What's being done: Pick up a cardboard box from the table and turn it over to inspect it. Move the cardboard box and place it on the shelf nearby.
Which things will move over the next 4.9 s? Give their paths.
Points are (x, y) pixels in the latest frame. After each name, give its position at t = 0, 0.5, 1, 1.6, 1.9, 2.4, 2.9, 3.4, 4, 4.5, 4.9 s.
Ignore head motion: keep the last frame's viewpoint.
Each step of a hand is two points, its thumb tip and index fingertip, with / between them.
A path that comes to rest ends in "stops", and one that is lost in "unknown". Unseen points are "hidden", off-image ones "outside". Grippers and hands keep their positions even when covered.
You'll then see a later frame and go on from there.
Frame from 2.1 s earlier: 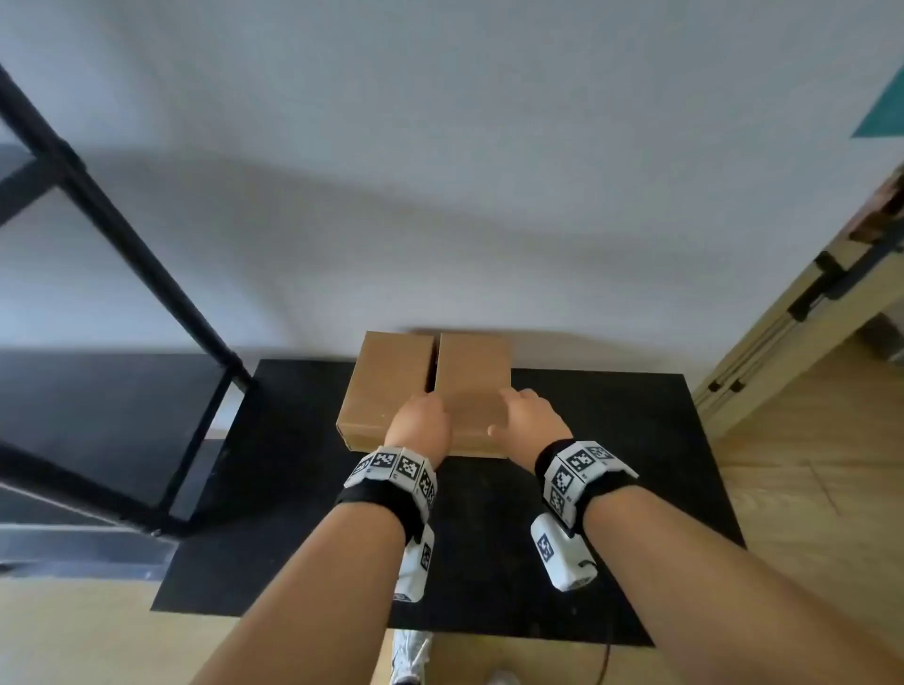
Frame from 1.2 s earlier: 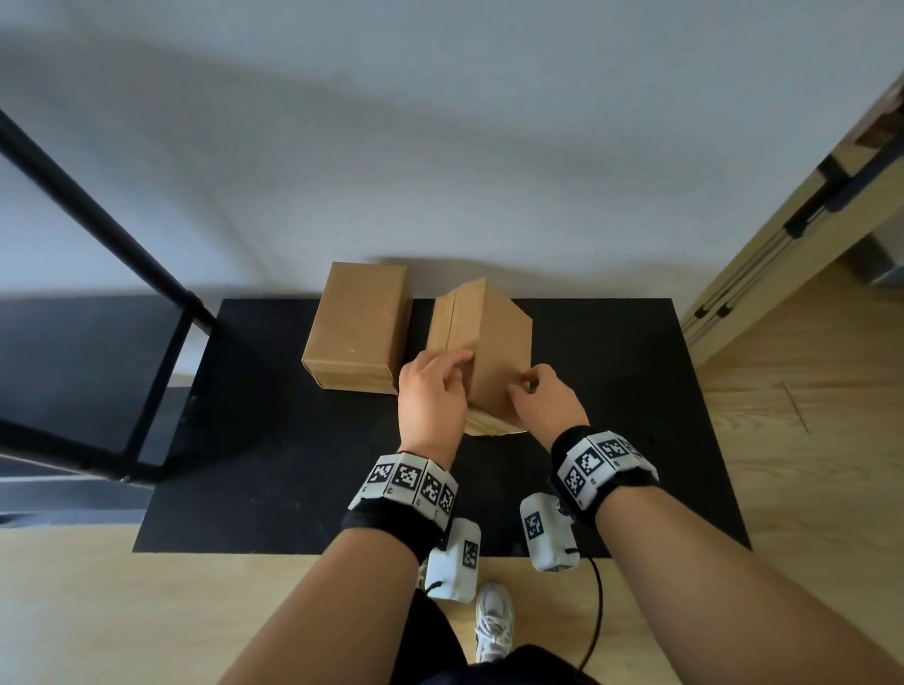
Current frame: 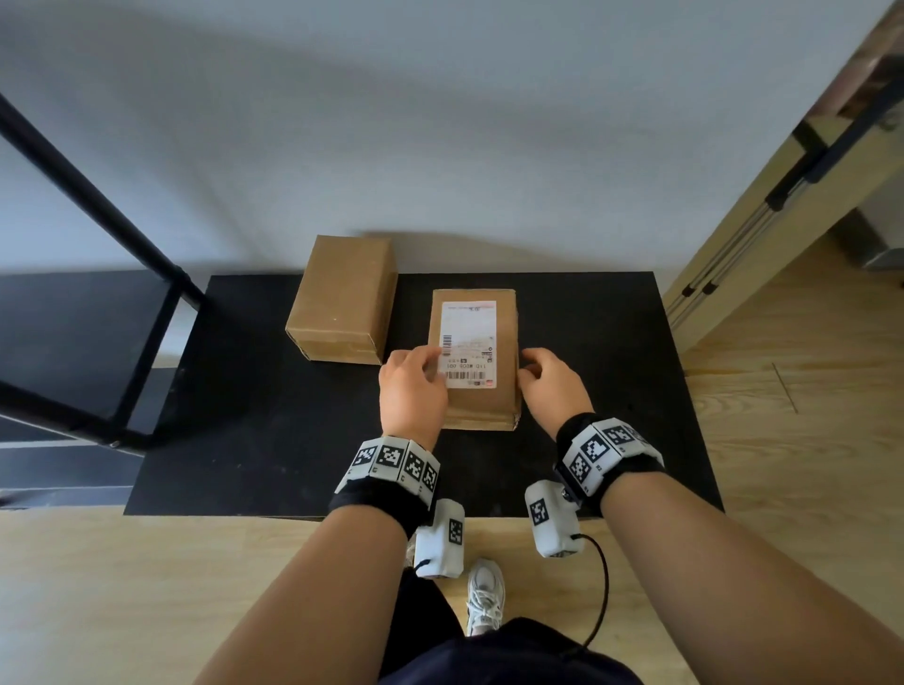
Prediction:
brown cardboard box with shipping label: (475, 356) (476, 368) (467, 392) (464, 368) (468, 372) (467, 267) (483, 130) (489, 98) (484, 99) (456, 124) (325, 196)
left hand: (438, 369)/(434, 345) (437, 364)/(419, 336) (444, 353)/(443, 316) (436, 367)/(410, 381) (444, 376)/(425, 381) (420, 271)/(414, 273) (401, 158)/(396, 142) (406, 170)/(399, 117) (397, 128)/(401, 119) (373, 141)/(381, 146) (241, 226)/(250, 212)
right hand: (520, 366)/(523, 352) (487, 379)/(512, 343) (500, 374)/(483, 335) (488, 361)/(517, 340) (493, 363)/(504, 372) (512, 261)/(493, 277) (573, 133)/(538, 120) (582, 135)/(557, 74) (585, 103)/(540, 83) (550, 121)/(504, 134) (422, 183)/(382, 181)

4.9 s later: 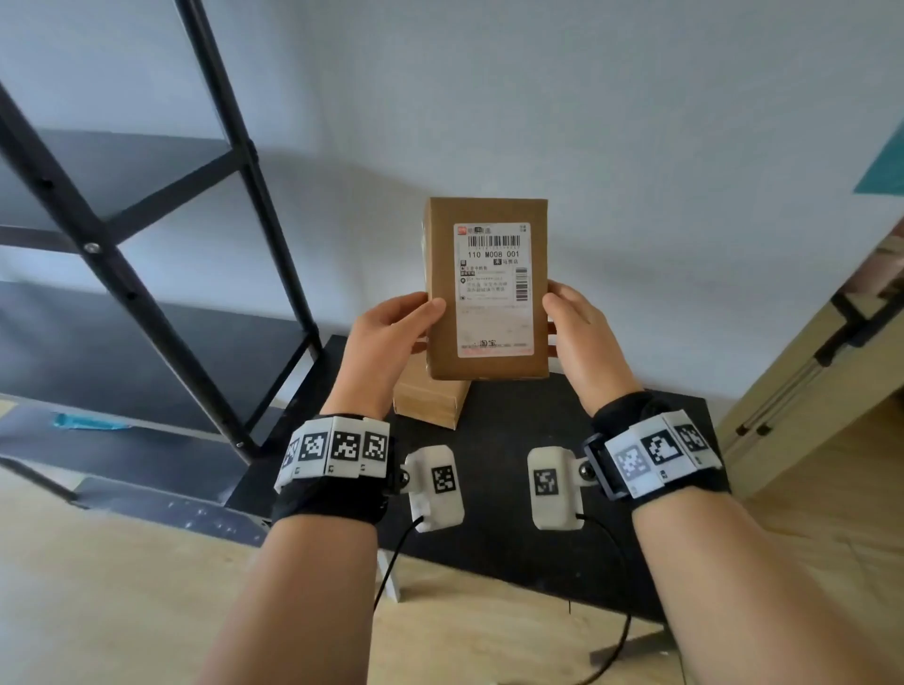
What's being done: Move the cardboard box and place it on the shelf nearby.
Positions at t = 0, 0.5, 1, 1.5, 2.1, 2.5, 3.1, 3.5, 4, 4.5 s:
brown cardboard box with shipping label: (487, 288) (183, 409) outside outside outside outside outside outside outside outside
left hand: (438, 296)/(436, 290) (121, 434)/(133, 421) outside outside outside outside outside outside outside outside
right hand: (549, 290)/(522, 285) (265, 393)/(252, 386) outside outside outside outside outside outside outside outside

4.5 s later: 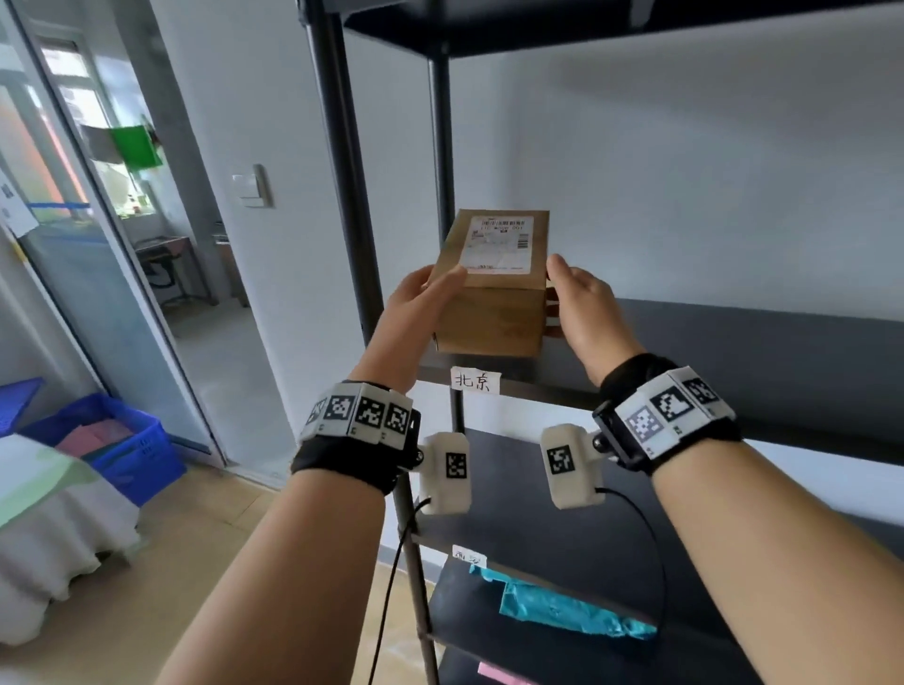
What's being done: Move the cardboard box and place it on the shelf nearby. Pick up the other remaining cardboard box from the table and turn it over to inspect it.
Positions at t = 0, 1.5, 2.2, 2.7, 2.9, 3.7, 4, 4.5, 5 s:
brown cardboard box with shipping label: (493, 280) (570, 318) hidden hidden hidden hidden hidden hidden hidden
left hand: (458, 267)/(449, 269) outside outside outside outside outside outside outside outside
right hand: (547, 245)/(525, 280) outside unknown

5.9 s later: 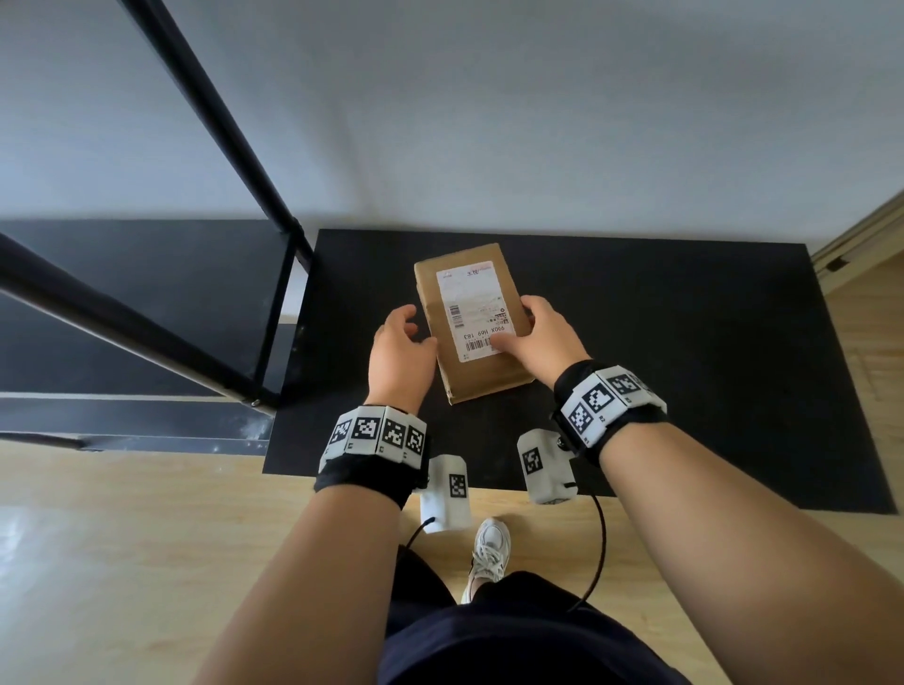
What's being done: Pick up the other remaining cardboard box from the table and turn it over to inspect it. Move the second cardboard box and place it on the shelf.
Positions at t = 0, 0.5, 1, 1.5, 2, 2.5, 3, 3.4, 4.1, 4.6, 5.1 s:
brown cardboard box with shipping label: (475, 322) (465, 349) (455, 322) (458, 321) (466, 205) (488, 108) (505, 80) (512, 87) (471, 152) (338, 302) (62, 552)
left hand: (430, 336)/(407, 302) (430, 320)/(435, 279) (423, 314)/(392, 312) (436, 323)/(406, 333) (413, 209)/(398, 220) (415, 127)/(404, 111) (422, 134)/(398, 86) (430, 98)/(414, 84) (405, 183)/(386, 161) (228, 374)/(231, 334) outside
right hand: (488, 335)/(515, 301) (496, 317)/(469, 288) (490, 306)/(516, 271) (478, 318)/(488, 333) (505, 205)/(501, 211) (541, 136)/(537, 106) (559, 136)/(574, 79) (568, 113)/(578, 85) (515, 173)/(526, 140) (300, 357)/(338, 312) outside

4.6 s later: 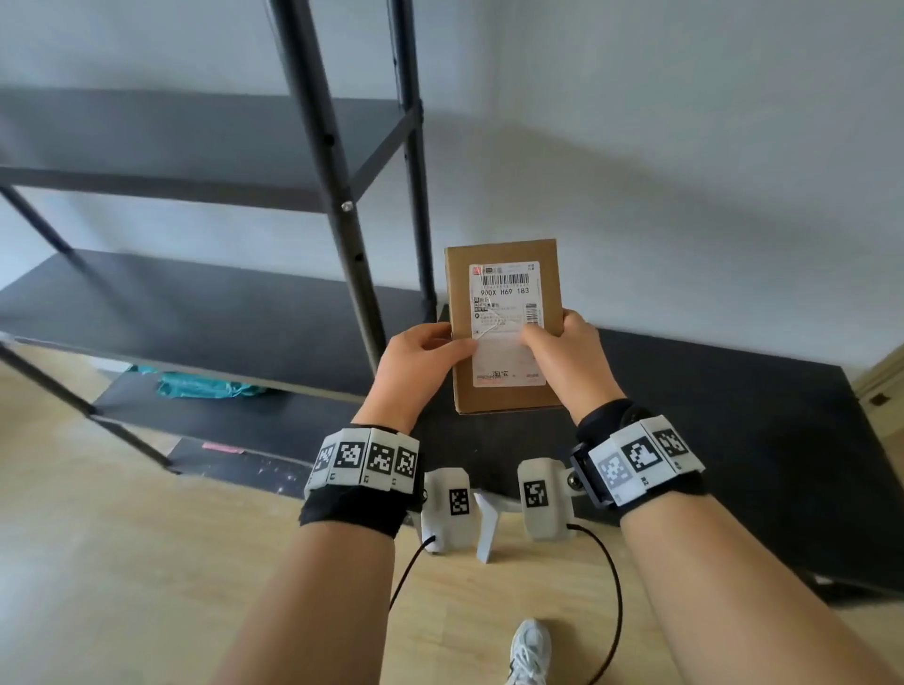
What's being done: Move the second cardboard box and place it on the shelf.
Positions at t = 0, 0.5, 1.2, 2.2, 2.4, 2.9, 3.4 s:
brown cardboard box with shipping label: (506, 326) (283, 472) outside outside outside outside (21, 265)
left hand: (473, 336)/(461, 324) (239, 495)/(250, 474) outside outside outside outside outside
right hand: (523, 327)/(526, 320) (292, 476)/(314, 455) (5, 411)/(38, 400) outside outside outside/(12, 280) (23, 270)/(58, 274)

